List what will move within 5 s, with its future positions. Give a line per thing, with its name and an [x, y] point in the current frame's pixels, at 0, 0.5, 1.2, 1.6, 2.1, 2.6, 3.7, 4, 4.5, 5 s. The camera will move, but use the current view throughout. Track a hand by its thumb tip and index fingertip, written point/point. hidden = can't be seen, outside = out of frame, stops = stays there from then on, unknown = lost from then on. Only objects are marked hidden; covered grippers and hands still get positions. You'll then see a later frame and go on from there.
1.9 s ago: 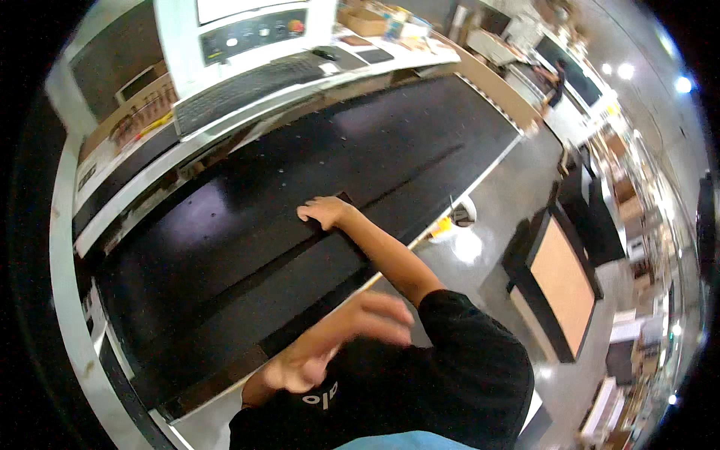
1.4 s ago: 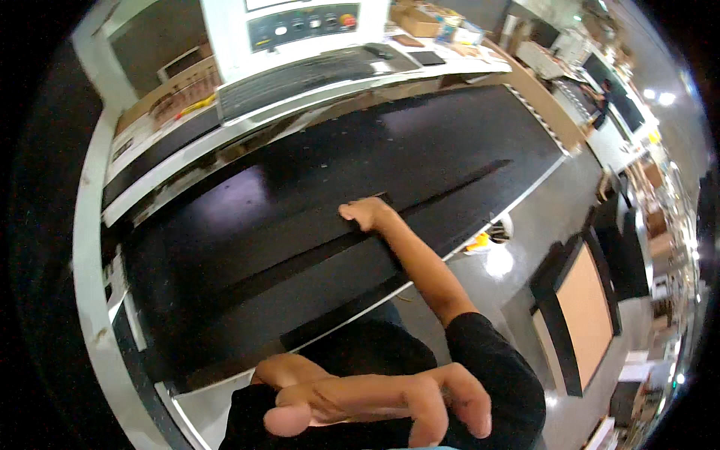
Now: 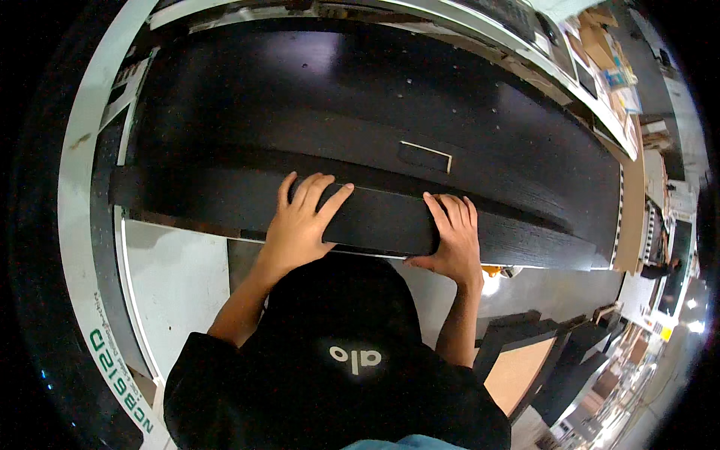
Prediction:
long plain black board: [377, 219] [369, 212] [398, 211] [405, 221] [392, 209] [380, 209] stops
left hand: [333, 242]/[350, 187] [331, 243]/[346, 186] [372, 241]/[401, 186] [370, 239]/[399, 189] [361, 168]/[368, 122] [311, 169]/[336, 128] [298, 163]/[322, 115] [297, 163]/[321, 117] [301, 162]/[327, 123] [326, 155]/[349, 122]
right hand: [412, 258]/[426, 196] [413, 245]/[419, 188] [427, 234]/[436, 189] [418, 248]/[435, 195] [421, 251]/[436, 198] [426, 226]/[439, 181] [421, 179]/[417, 132] [420, 180]/[415, 134] [425, 172]/[421, 133] [438, 180]/[434, 135]

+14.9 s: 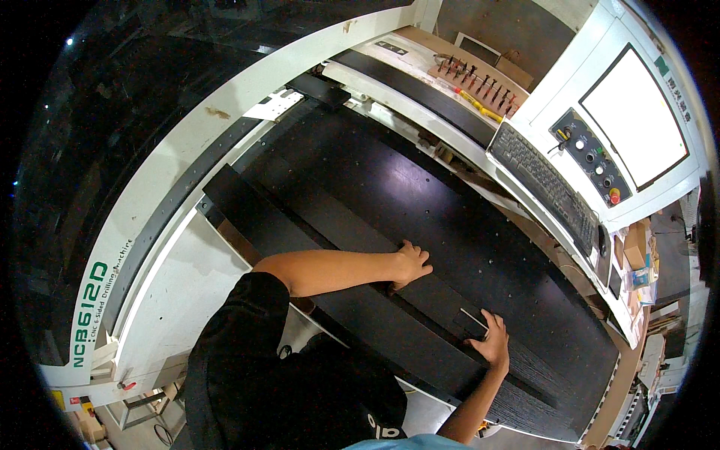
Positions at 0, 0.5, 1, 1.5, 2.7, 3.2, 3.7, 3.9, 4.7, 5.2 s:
long plain black board: [419, 344] [419, 344] [419, 344] [419, 344] [432, 366] [451, 342] [473, 272] [483, 259] [470, 254] [482, 214]
long black board with outlined rectangle: hidden hidden hidden hidden [518, 222] [518, 222] [516, 225] [521, 234] [484, 236] [486, 195]
long black board with rectangular cutout: hidden hidden hidden hidden [501, 243] [479, 291] [467, 305] stops
left hand: [388, 293]/[428, 267] [399, 290]/[433, 271] [400, 295]/[436, 272] [402, 296]/[435, 274] [475, 247]/[485, 209] [462, 275]/[472, 251] [480, 221]/[489, 189] [483, 230]/[480, 203] [432, 224]/[457, 194] [418, 160]/[408, 159]
right hand: [467, 345]/[485, 311] [466, 335]/[486, 314] [470, 334]/[489, 315] [470, 335]/[488, 316] [437, 393]/[469, 366] [468, 372]/[497, 342] [480, 295]/[502, 271] [484, 277]/[504, 260] [519, 295]/[533, 274] [524, 250]/[536, 245]

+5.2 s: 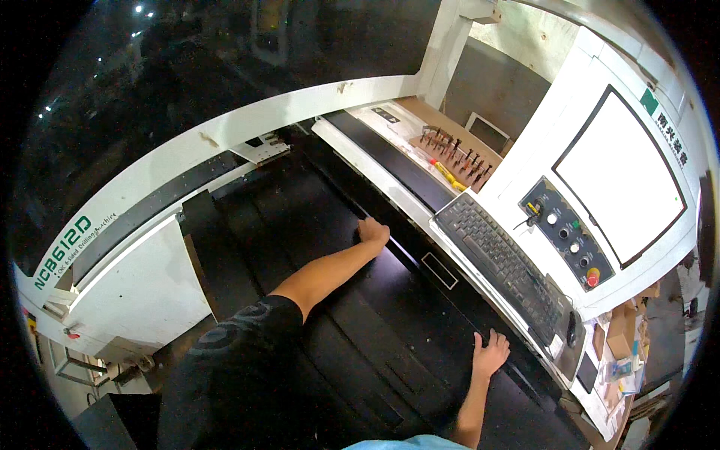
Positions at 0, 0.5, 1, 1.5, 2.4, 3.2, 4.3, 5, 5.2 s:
long plain black board: [441, 292] [437, 287] [433, 285] [411, 262] [404, 257] [430, 255] [401, 257] [402, 255] [411, 261]
long black board with outlined rectangle: [440, 270] [434, 263] [433, 263] [413, 241] [410, 238] [409, 240] [410, 239] [409, 240] [327, 158]
left hand: [382, 228]/[374, 225] [380, 220]/[371, 218] [379, 218]/[368, 216] [358, 193]/[343, 190] [352, 211]/[329, 184] [375, 217]/[349, 190] [359, 214]/[332, 192] [360, 215]/[332, 187] [371, 231]/[354, 207]
right hand: [478, 335]/[494, 331] [540, 385]/[548, 395] [549, 392]/[556, 402] [550, 383]/[559, 391] [460, 320]/[470, 325] [457, 293]/[469, 310] [441, 296]/[453, 316] [387, 374]/[411, 363] [386, 377]/[410, 375]

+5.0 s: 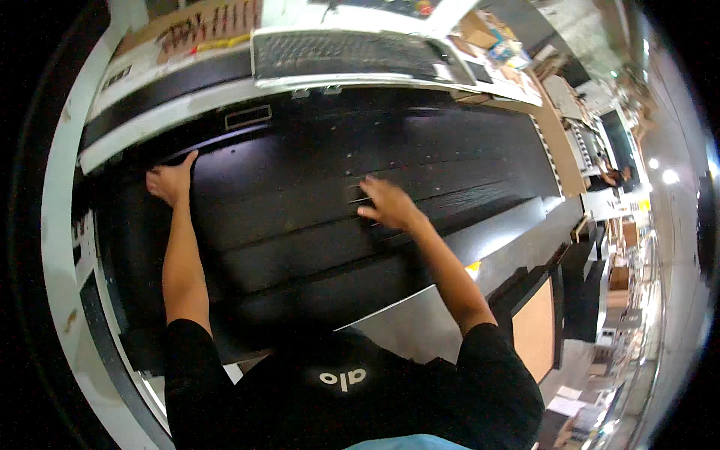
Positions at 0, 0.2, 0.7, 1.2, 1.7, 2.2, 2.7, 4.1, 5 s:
long black board with outlined rectangle: [249, 117] [123, 160] [123, 160] [123, 160] [123, 160] [123, 160] [123, 160] hidden hidden
long black board with rectangular cutout: [366, 196] [366, 196] [366, 196] [366, 196] [375, 186] [426, 205] [390, 215] [388, 221] [392, 197]
small black rectangular offcut: [362, 193] [374, 203] [365, 182] [468, 269] [484, 285] hidden hidden hidden hidden
orange air blow gun: [472, 269] [472, 269] [472, 269] [472, 269] [472, 269] [472, 269] [472, 269] [472, 269] [553, 200]
left hand: [195, 152]/[152, 169] [215, 149]/[182, 155] [291, 217]/[287, 182] [280, 217]/[281, 179] [277, 212]/[277, 177] [321, 243]/[319, 192] [319, 264]/[311, 232] [325, 261]/[342, 212] [358, 229]/[366, 207]
right hand: [362, 208]/[363, 183] [365, 211]/[373, 190] [363, 175]/[383, 161] [475, 284]/[483, 279] [479, 286]/[479, 287] [479, 212]/[490, 193] [437, 219]/[430, 194] [454, 211]/[462, 189] [546, 204]/[546, 205]

